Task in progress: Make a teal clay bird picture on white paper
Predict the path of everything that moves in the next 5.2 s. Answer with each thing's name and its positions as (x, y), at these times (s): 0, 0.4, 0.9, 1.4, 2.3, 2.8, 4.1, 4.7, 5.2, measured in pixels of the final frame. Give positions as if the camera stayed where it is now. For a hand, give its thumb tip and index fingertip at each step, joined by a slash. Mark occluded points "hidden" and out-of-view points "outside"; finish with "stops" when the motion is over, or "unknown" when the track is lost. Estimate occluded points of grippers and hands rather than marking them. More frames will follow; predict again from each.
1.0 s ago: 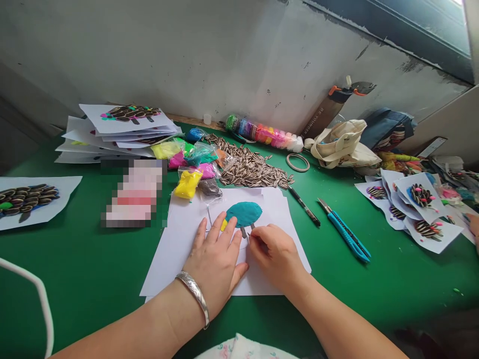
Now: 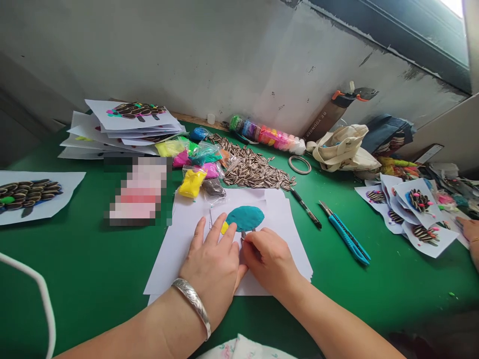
small white paper with teal clay bird: (239, 223) (239, 223) (245, 224) (248, 223) (246, 219) (251, 218) (250, 221) (247, 220) (244, 226)
single sunflower seed: (242, 239) (242, 237) (279, 211) (275, 209) (276, 204) hidden hidden hidden hidden
left hand: (245, 259)/(240, 248) (245, 259)/(240, 248) (248, 257)/(248, 237) (249, 254)/(249, 232) (235, 244)/(242, 223) (238, 240)/(250, 218) (241, 240)/(243, 210) (237, 234)/(232, 205) (237, 234)/(234, 205)
right hand: (249, 241)/(248, 255) (250, 241)/(247, 251) (284, 211)/(282, 213) (280, 211)/(277, 214) (281, 204)/(277, 208) (281, 217)/(263, 209) (278, 218)/(261, 211) (278, 218)/(262, 213) (276, 217)/(262, 218)

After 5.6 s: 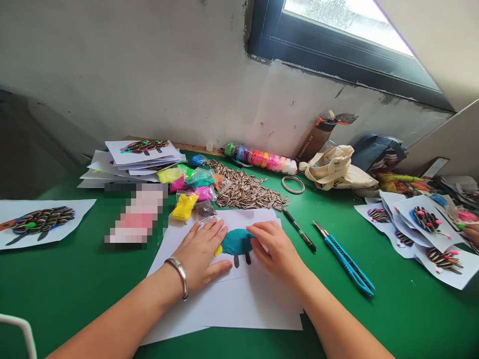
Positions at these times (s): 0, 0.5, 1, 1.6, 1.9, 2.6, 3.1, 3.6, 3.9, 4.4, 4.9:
left hand: (229, 261)/(229, 229) (224, 264)/(225, 232) (226, 270)/(226, 230) (220, 270)/(224, 233) (220, 270)/(225, 232) (209, 269)/(213, 257) (208, 272)/(210, 265) (209, 273)/(213, 264) stops
right hand: (255, 239)/(244, 230) (230, 263)/(232, 230) (225, 275)/(224, 237) (225, 284)/(216, 257) (228, 278)/(220, 252) (274, 228)/(268, 229) (222, 256)/(219, 267) (223, 259)/(218, 267) (225, 256)/(218, 264) (225, 256)/(222, 264) (227, 255)/(223, 263)

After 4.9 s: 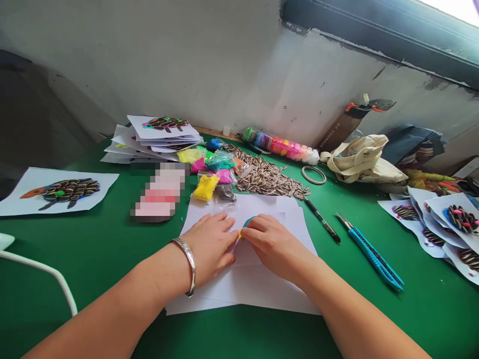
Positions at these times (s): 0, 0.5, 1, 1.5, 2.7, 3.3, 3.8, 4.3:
small white paper with teal clay bird: (250, 250) (250, 250) (250, 250) (250, 250) (258, 233) stops
left hand: (232, 253)/(235, 242) (233, 253)/(235, 241) (233, 253)/(236, 241) (233, 253)/(237, 240) (234, 256)/(243, 232) (237, 257)/(248, 223) (240, 251)/(248, 218) (240, 247)/(245, 217)
right hand: (250, 235)/(245, 243) (250, 234)/(246, 242) (250, 235)/(244, 242) (250, 234)/(244, 241) (275, 216)/(269, 218) stops

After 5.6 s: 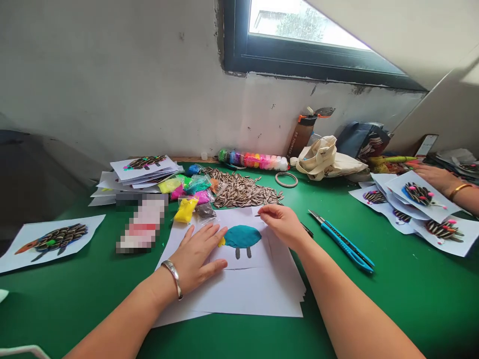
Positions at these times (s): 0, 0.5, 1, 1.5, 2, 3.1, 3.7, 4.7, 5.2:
clear bag of dark gray clay: (205, 212) (205, 212) (205, 212) (211, 215) (212, 211) (209, 209) (228, 222) (233, 234) (228, 233)
left hand: (223, 259)/(227, 230) (242, 259)/(236, 229) (243, 256)/(242, 229) (210, 213)/(212, 210) (214, 216)/(215, 213) (209, 217)/(213, 219) (222, 220)/(229, 223) (242, 246)/(244, 214) (238, 232)/(244, 228)
right hand: (261, 216)/(256, 217) (263, 213)/(258, 215) (267, 211)/(262, 213) (262, 217)/(255, 219) (262, 216)/(256, 219) (258, 216)/(254, 223) (225, 229)/(228, 245) (242, 223)/(247, 237) (241, 226)/(238, 228)

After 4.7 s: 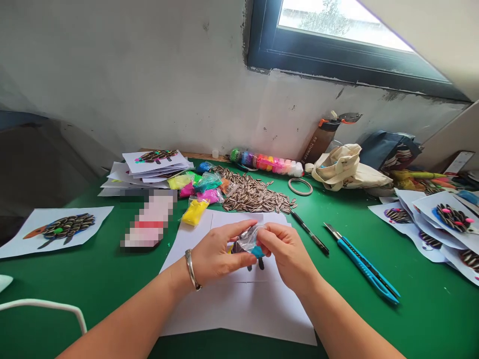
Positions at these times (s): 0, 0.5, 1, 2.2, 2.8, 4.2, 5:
clear bag of dark gray clay: (246, 242) (240, 241) (245, 242) (242, 242) (241, 247) (235, 258) (235, 254)
left hand: (256, 258)/(259, 222) (252, 242)/(258, 237) (251, 245)/(254, 252) (243, 242)/(251, 239) (250, 250)/(252, 254) (257, 262)/(248, 267) (254, 262)/(249, 265)
right hand: (257, 232)/(261, 248) (256, 236)/(253, 237) (263, 235)/(262, 245) (262, 250)/(252, 255) (267, 248)/(247, 249) (254, 257)/(244, 262) (257, 253)/(248, 255)

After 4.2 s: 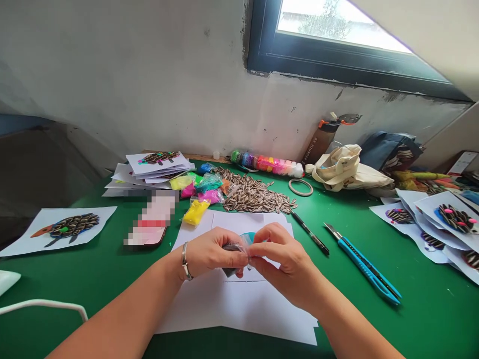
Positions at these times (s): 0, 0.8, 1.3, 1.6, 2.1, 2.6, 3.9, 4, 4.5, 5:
clear bag of dark gray clay: (235, 256) (235, 253) (234, 253) (233, 252) (232, 251) (232, 254) (227, 238) (223, 234) hidden hidden
small pinch of dark gray clay: hidden hidden hidden hidden hidden hidden (273, 226) (270, 228) (263, 233) hidden
left hand: (256, 260)/(247, 266) (254, 260)/(248, 263) (253, 261)/(250, 264) (254, 258)/(251, 262) (251, 249)/(248, 254) (254, 248)/(248, 257) (244, 221)/(241, 234) (242, 218)/(236, 231) (229, 211)/(223, 222) (227, 210)/(223, 218)
right hand: (253, 256)/(243, 260) (256, 251)/(248, 253) (255, 253)/(246, 256) (257, 252)/(246, 255) (255, 250)/(245, 250) (258, 247)/(251, 254) (278, 223)/(273, 228) (276, 225)/(275, 231) (268, 228)/(264, 230) (264, 229)/(258, 225)

